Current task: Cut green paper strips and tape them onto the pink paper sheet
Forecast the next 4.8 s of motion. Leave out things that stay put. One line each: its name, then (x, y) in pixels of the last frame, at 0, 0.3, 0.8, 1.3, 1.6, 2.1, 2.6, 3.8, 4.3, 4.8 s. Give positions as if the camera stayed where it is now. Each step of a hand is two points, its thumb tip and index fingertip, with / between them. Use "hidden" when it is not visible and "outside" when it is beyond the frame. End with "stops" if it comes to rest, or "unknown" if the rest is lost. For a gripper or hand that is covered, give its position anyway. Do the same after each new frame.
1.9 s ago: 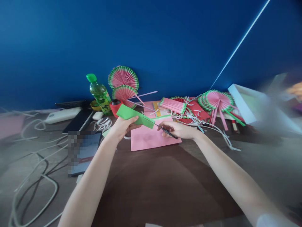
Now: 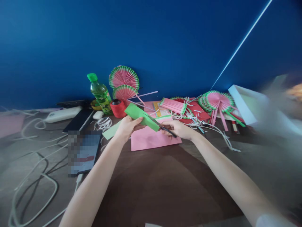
green paper piece: (142, 117) (145, 119) (146, 119) (151, 124) (153, 125) (152, 125) (156, 130) (149, 123) (148, 119) (144, 118)
black-handled scissors: (161, 127) (161, 127) (161, 127) (161, 126) (161, 127) (161, 126) (161, 126) (158, 125) (164, 119) (161, 128)
left hand: (144, 118)/(143, 118) (148, 121)/(148, 119) (147, 120)/(147, 120) (149, 121)/(152, 124) (151, 123)/(154, 126) (147, 118)/(150, 122) (151, 121)/(153, 124) (144, 115)/(145, 116) (146, 117)/(143, 117) (142, 116)/(139, 115)
right hand: (160, 134)/(158, 133) (159, 134)/(157, 131) (159, 135)/(157, 132) (158, 132)/(156, 131) (158, 132)/(155, 131) (158, 132)/(155, 130) (158, 131)/(158, 132) (154, 132)/(155, 124) (159, 126)/(158, 121) (159, 136)/(158, 132)

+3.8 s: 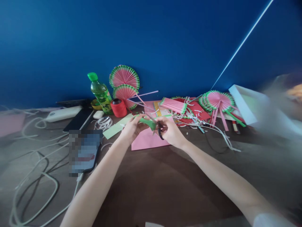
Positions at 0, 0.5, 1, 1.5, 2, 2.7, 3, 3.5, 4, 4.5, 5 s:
green paper piece: (149, 123) (149, 118) (144, 118) (145, 118) (145, 118) (144, 118) (145, 118) (145, 118) (145, 118) (133, 117) (143, 125)
black-handled scissors: (158, 125) (165, 119) (161, 128) (161, 128) (161, 128) (160, 127) (160, 127) (160, 127) (160, 127) (167, 123) (166, 128)
left hand: (144, 115)/(145, 116) (146, 117)/(143, 116) (142, 116)/(139, 115) (143, 116)/(140, 115) (143, 117)/(140, 115) (142, 116)/(139, 116) (142, 116)/(140, 115) (143, 116)/(141, 115) (144, 117)/(142, 117) (136, 114)/(134, 115) (145, 121)/(143, 122)
right hand: (154, 132)/(155, 124) (159, 126)/(159, 121) (159, 135)/(158, 132) (158, 136)/(158, 132) (157, 136)/(157, 133) (157, 135)/(155, 132) (157, 135)/(154, 132) (157, 136)/(154, 131) (157, 136)/(155, 133) (168, 131)/(167, 131) (167, 136)/(166, 136)

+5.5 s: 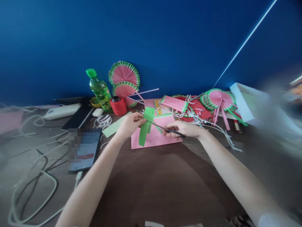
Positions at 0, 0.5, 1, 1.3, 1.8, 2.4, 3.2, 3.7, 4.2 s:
left hand: (147, 120)/(145, 120) (148, 121)/(146, 122) (148, 121)/(146, 122) (148, 121)/(145, 123) (148, 122)/(145, 124) (147, 121)/(147, 123) (148, 121)/(147, 123) (147, 127)/(149, 120) (153, 127)/(151, 119)

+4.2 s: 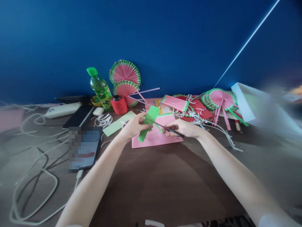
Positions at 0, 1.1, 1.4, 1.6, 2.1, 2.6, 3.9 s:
green paper piece: (149, 122) (148, 121) (148, 121) (148, 122) (149, 122) (149, 122) (132, 114)
black-handled scissors: (166, 128) (165, 128) (165, 128) (165, 128) (165, 128) (165, 129) (164, 112)
left hand: (153, 127)/(152, 118) (153, 127)/(152, 121) (152, 127)/(152, 122) (153, 127)/(152, 123) (154, 128)/(153, 124) (153, 128)/(153, 123) (139, 120)/(135, 118)
right hand: (166, 137)/(163, 135) (165, 135)/(163, 135) (165, 136)/(163, 135) (165, 137)/(163, 136) (165, 137)/(163, 136) (165, 138)/(164, 136) (175, 119)/(172, 111)

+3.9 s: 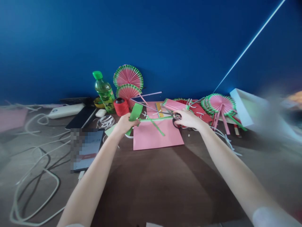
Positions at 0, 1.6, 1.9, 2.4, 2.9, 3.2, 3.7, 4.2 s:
green paper piece: (134, 116) (137, 122) (140, 136) (142, 129) (155, 143) (155, 143) (145, 120) (153, 125)
long green paper strip: (157, 127) (156, 125) (158, 126) (166, 130) (166, 153) (166, 153) (167, 148) (173, 144)
left hand: (141, 122)/(138, 120) (141, 129)/(140, 125) (142, 143)/(145, 139) (142, 136)/(142, 133) (149, 153)/(151, 144) (149, 152)/(150, 144) (139, 124)/(141, 123) (149, 128)/(149, 129)
right hand: (177, 122)/(173, 114) (160, 125)/(160, 126) (164, 126)/(164, 125) (171, 132)/(169, 129) (177, 151)/(175, 150) (176, 150)/(175, 150) (175, 143)/(176, 145) (160, 124)/(161, 121)

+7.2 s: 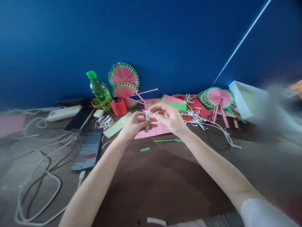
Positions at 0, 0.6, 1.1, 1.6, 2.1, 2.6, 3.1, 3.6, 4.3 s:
left hand: (152, 121)/(148, 115) (154, 120)/(147, 116) (150, 116)/(147, 117) (148, 115)/(145, 118) (149, 116)/(147, 117) (154, 118)/(154, 117) (151, 117)/(149, 118) (149, 115)/(147, 115) (149, 117)/(146, 118)
right hand: (154, 115)/(149, 111) (152, 116)/(151, 116) (150, 117)/(152, 118) (150, 116)/(152, 119) (153, 116)/(153, 118) (154, 112)/(151, 110) (154, 115)/(146, 113) (154, 115)/(151, 116) (153, 116)/(153, 119)

